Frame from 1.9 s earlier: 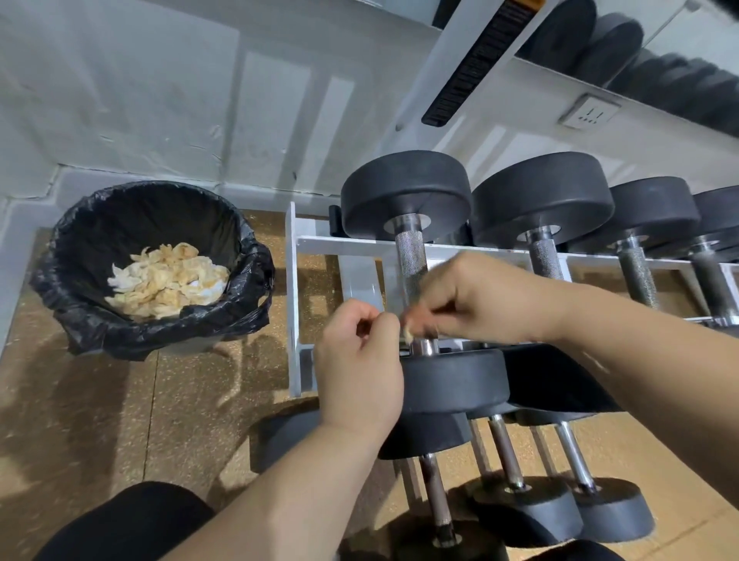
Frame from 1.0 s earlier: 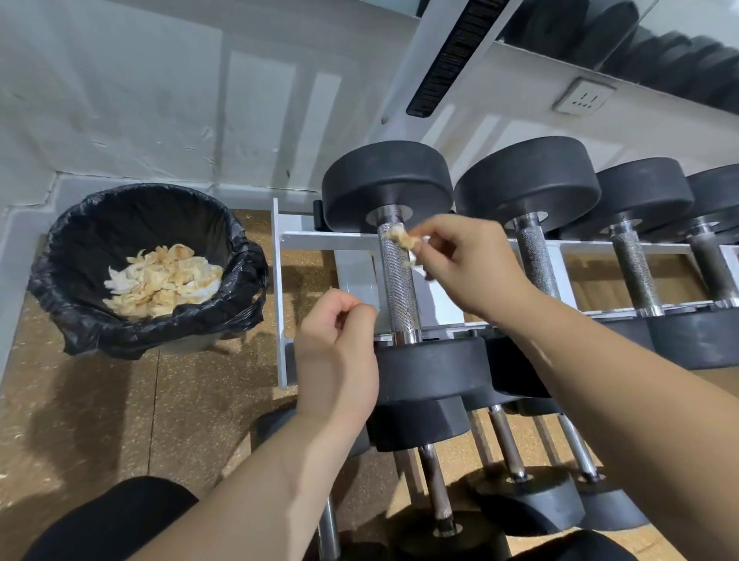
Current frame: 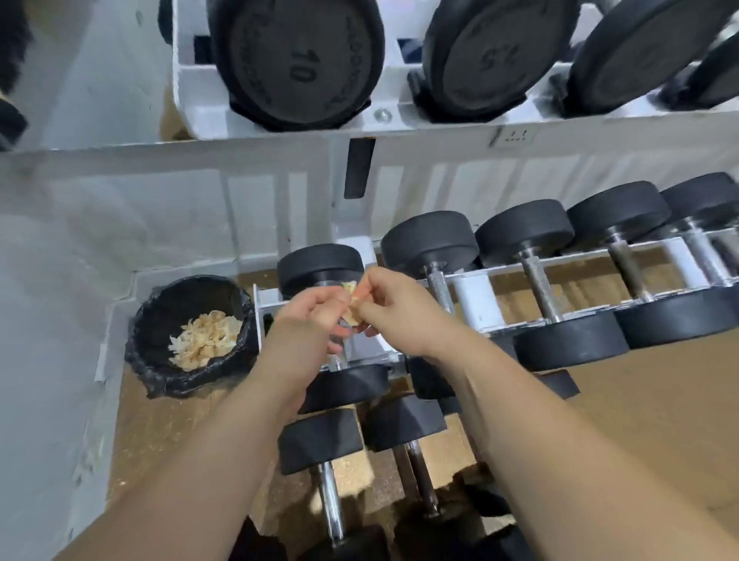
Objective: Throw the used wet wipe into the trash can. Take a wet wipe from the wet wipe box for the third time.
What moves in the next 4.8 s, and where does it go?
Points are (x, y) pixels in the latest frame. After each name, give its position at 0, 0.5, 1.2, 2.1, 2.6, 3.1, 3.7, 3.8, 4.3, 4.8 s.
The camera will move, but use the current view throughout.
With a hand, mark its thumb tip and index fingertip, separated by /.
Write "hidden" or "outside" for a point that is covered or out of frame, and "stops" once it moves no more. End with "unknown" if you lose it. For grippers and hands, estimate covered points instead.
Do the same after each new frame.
crumpled stained wet wipe: (350, 303) (541, 32) outside hidden hidden hidden hidden hidden hidden hidden
left hand: (347, 290)/(351, 293) outside outside outside outside unknown
right hand: (354, 305)/(357, 306) (611, 67)/(623, 7) unknown

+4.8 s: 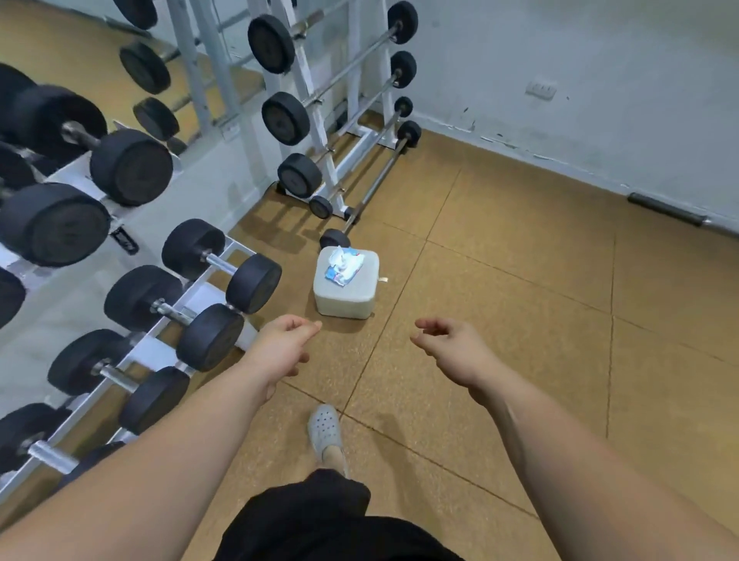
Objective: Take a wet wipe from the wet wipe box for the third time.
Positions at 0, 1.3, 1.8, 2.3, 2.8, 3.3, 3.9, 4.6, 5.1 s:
white wet wipe: hidden hidden hidden (346, 257) (344, 244) (354, 240) (353, 245) (354, 204) (329, 89)
left hand: (319, 318)/(319, 325) (348, 236)/(343, 242) (346, 260)/(340, 257) (346, 268)/(342, 259) (343, 266)/(340, 258) (343, 263)/(333, 252) (347, 268)/(348, 274) (343, 208)/(343, 206) (318, 91)/(316, 85)
right hand: (412, 332)/(414, 324) (361, 230)/(359, 230) (350, 253)/(349, 252) (348, 260)/(347, 255) (346, 236)/(349, 239) (354, 236)/(354, 231) (352, 240)/(350, 238) (351, 201)/(349, 202) (332, 80)/(327, 73)

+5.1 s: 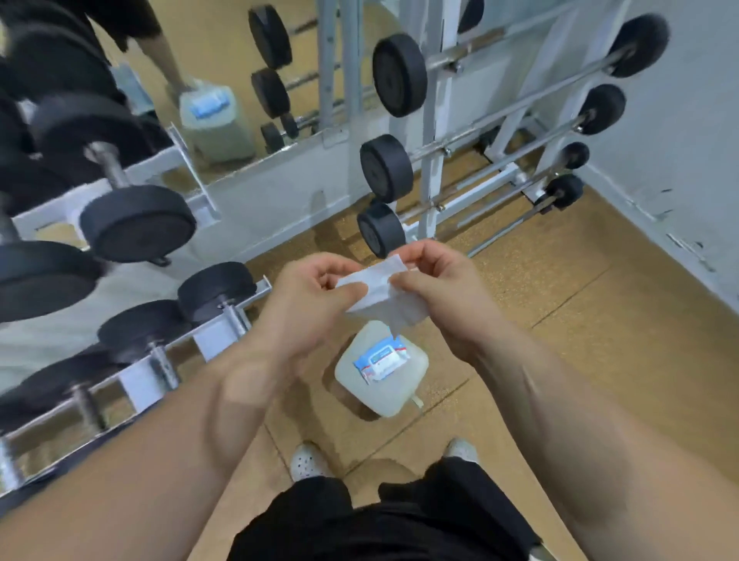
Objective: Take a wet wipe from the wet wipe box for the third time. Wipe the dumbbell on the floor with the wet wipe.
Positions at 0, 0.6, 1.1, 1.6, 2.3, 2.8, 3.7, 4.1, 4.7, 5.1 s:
white wet wipe: (381, 293) (238, 536) outside hidden hidden hidden outside outside outside outside
left hand: (363, 285)/(364, 274) (197, 542)/outside outside unknown
right hand: (395, 279)/(390, 267) (253, 490)/(224, 499) outside unknown

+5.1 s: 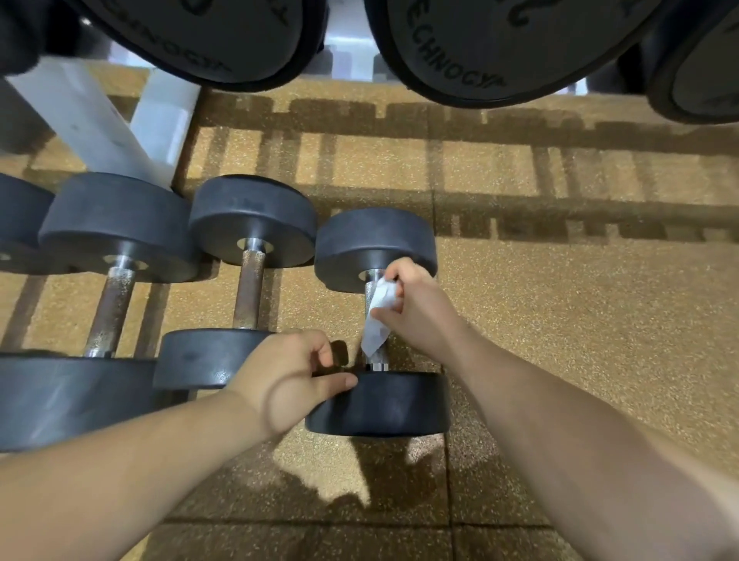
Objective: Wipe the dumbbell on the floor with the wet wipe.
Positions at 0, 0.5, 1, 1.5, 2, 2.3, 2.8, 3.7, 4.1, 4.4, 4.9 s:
white wet wipe: (380, 312) (373, 316) (374, 313) (374, 321) (372, 316) (368, 316) (371, 325) (374, 336) (369, 337) (367, 296) (368, 288)
left hand: (354, 376)/(326, 370) (354, 382)/(324, 372) (361, 381)/(343, 369) (362, 389)/(349, 370) stops
right hand: (377, 311)/(385, 284) (372, 325)/(365, 316) (371, 322)/(367, 315) (372, 329)/(367, 320) (369, 322)/(365, 315) (368, 309)/(364, 305) (367, 326)/(365, 318) (377, 344)/(370, 337) (371, 326)/(364, 322) (373, 287)/(365, 286) (378, 282)/(371, 278)

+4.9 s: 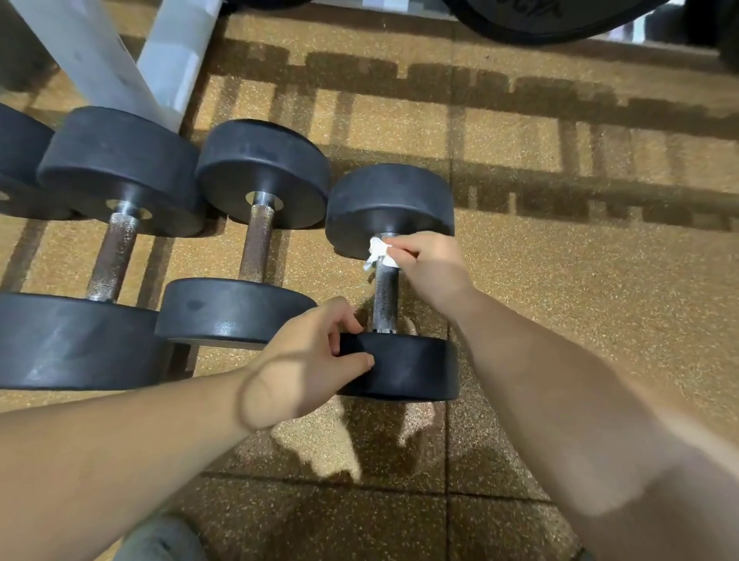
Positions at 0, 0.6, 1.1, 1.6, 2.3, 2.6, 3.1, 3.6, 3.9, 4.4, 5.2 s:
white wet wipe: (380, 252) (384, 287) (398, 309) (396, 285) (397, 296) (392, 263) (394, 261) (394, 263) (390, 269) (420, 271) (459, 283)
small black dumbbell with chrome handle: (386, 287) (390, 284) (389, 287) (389, 286) (389, 285) (389, 287) (390, 288) (390, 286) (390, 285) (438, 285) (468, 292)
left hand: (370, 351)/(357, 334) (405, 309)/(367, 330) (395, 319)/(364, 328) (393, 318)/(364, 328) (395, 317)/(363, 330) (396, 316)/(365, 329) (396, 317)/(366, 330) (396, 317)/(367, 331) (397, 318)/(367, 328) (477, 314)/(464, 320) (497, 341)/(458, 337)
right hand: (390, 247)/(384, 242) (384, 284)/(384, 279) (394, 300)/(398, 297) (390, 283)/(396, 280) (390, 291)/(393, 289) (393, 252)/(397, 253) (392, 257)/(398, 256) (392, 261)/(396, 268) (388, 272)/(397, 273) (418, 273)/(422, 272) (459, 281)/(462, 284)

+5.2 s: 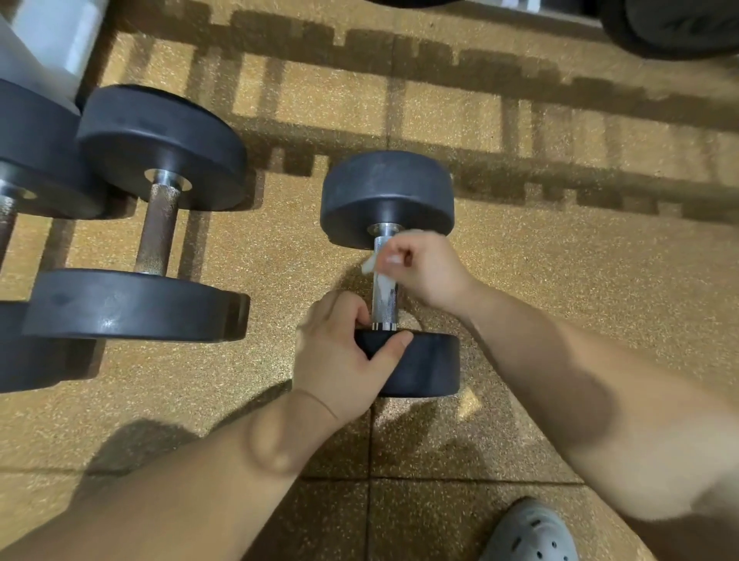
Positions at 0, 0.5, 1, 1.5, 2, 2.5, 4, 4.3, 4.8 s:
white wet wipe: (378, 270) (384, 250) (380, 243) (382, 249) (378, 272) (374, 296) (448, 311) (439, 252) (444, 244)
small black dumbbell with chrome handle: (386, 279) (391, 279) (388, 278) (385, 279) (381, 278) (383, 276) (455, 280) stops
left hand: (399, 331)/(364, 327) (414, 331)/(373, 328) (404, 332)/(365, 332) (397, 331)/(361, 332) (396, 331)/(358, 331) (402, 331)/(363, 330) (453, 327)/(437, 334) (451, 322)/(432, 333) (463, 319)/(447, 334)
right hand: (378, 267)/(381, 270) (388, 252)/(394, 255) (386, 243)/(382, 246) (384, 257)/(380, 249) (380, 277)/(375, 268) (378, 297)/(374, 292) (447, 318)/(442, 315) (445, 253)/(439, 245) (453, 250)/(446, 244)

